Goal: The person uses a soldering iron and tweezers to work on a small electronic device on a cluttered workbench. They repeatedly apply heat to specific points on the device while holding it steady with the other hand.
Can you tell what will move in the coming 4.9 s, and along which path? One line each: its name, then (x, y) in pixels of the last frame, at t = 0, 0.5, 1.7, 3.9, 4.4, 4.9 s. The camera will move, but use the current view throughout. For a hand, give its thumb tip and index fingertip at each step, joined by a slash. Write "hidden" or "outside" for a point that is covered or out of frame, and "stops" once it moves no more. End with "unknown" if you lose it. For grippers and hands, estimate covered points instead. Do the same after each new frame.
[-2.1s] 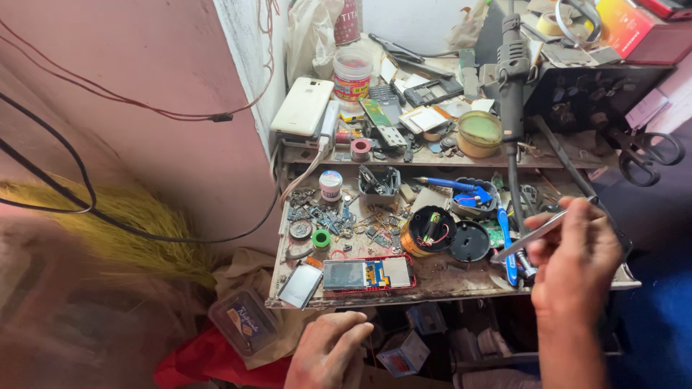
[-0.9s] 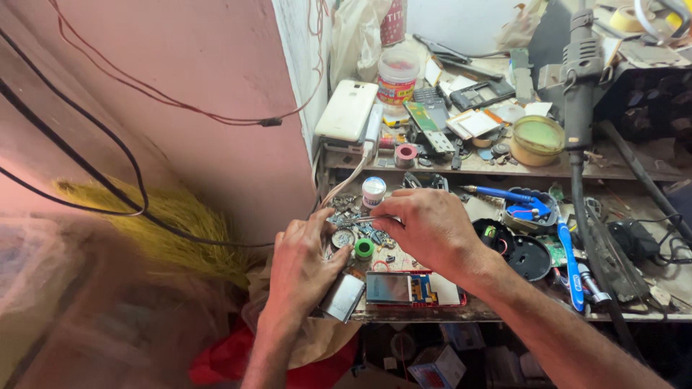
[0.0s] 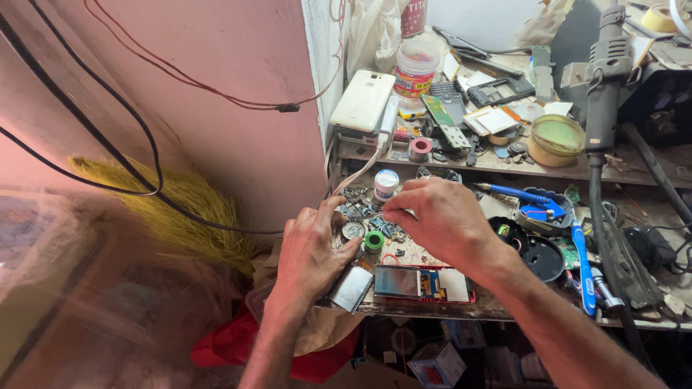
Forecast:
metal tweezers: (376, 214) (441, 277) (431, 290) hidden hidden hidden
left hand: (357, 243)/(339, 202) (408, 303)/(408, 275) (405, 291)/(405, 261) unknown
right hand: (393, 217)/(390, 213) (466, 296)/(468, 280) (440, 308)/(434, 290) unknown

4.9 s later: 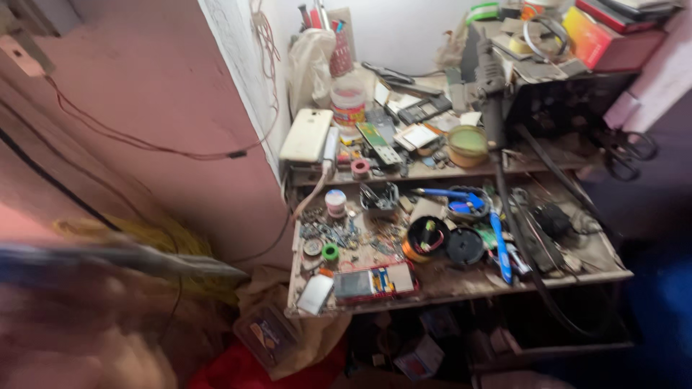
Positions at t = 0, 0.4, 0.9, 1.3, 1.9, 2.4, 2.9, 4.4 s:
metal tweezers: hidden hidden hidden (320, 341) (315, 318) (340, 313) (344, 315) (347, 309)
blue-handled soldering iron: (108, 259) outside (579, 327) (487, 318) (466, 323) (447, 315) (441, 312) (431, 311)
left hand: (190, 305)/(169, 253) outside outside/(340, 372) (310, 338)/(337, 307) (346, 302)/(349, 276) (364, 297)/(364, 280) (367, 300)/(364, 284) (367, 294)/(364, 280)

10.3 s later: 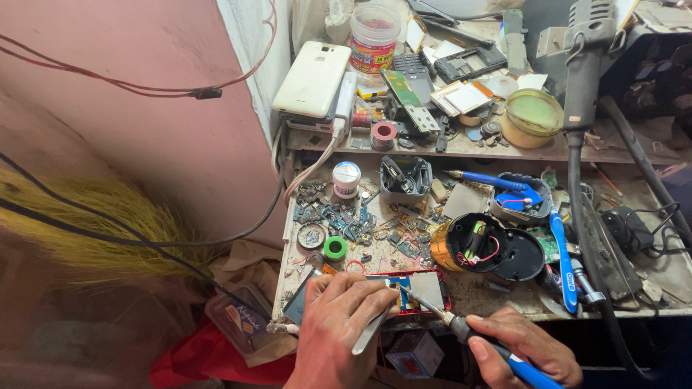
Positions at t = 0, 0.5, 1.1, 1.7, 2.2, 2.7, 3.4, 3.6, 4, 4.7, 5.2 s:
metal tweezers: (371, 330) (371, 329) (370, 328) (371, 330) (372, 331) (371, 331) (370, 334) (368, 344) stops
left hand: (395, 309)/(393, 293) (395, 310)/(393, 293) (396, 308)/(392, 292) (393, 308)/(394, 290) (392, 310)/(393, 291) (392, 311)/(393, 290) (397, 312)/(394, 293) (394, 325)/(393, 303) stops

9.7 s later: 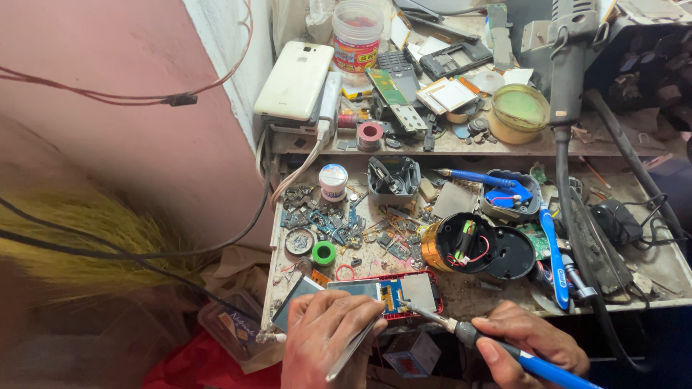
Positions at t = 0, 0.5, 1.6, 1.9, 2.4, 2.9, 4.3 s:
metal tweezers: (353, 349) (361, 335) (368, 297) (369, 298) (298, 324) (308, 300) (372, 231)
blue-handled soldering iron: (474, 337) (484, 336) (493, 342) (491, 343) (491, 341) (488, 336) (528, 357)
left hand: (386, 327)/(378, 306) (361, 318)/(358, 285) (383, 330)/(358, 280) (390, 327)/(356, 273) (313, 313)/(310, 286) (304, 314)/(307, 277) (345, 341)/(330, 300)
right hand: (484, 338)/(484, 319) (495, 339)/(494, 318) (507, 342)/(503, 328) (504, 343)/(501, 327) (508, 341)/(502, 325) (511, 341)/(501, 324) outside/(547, 351)

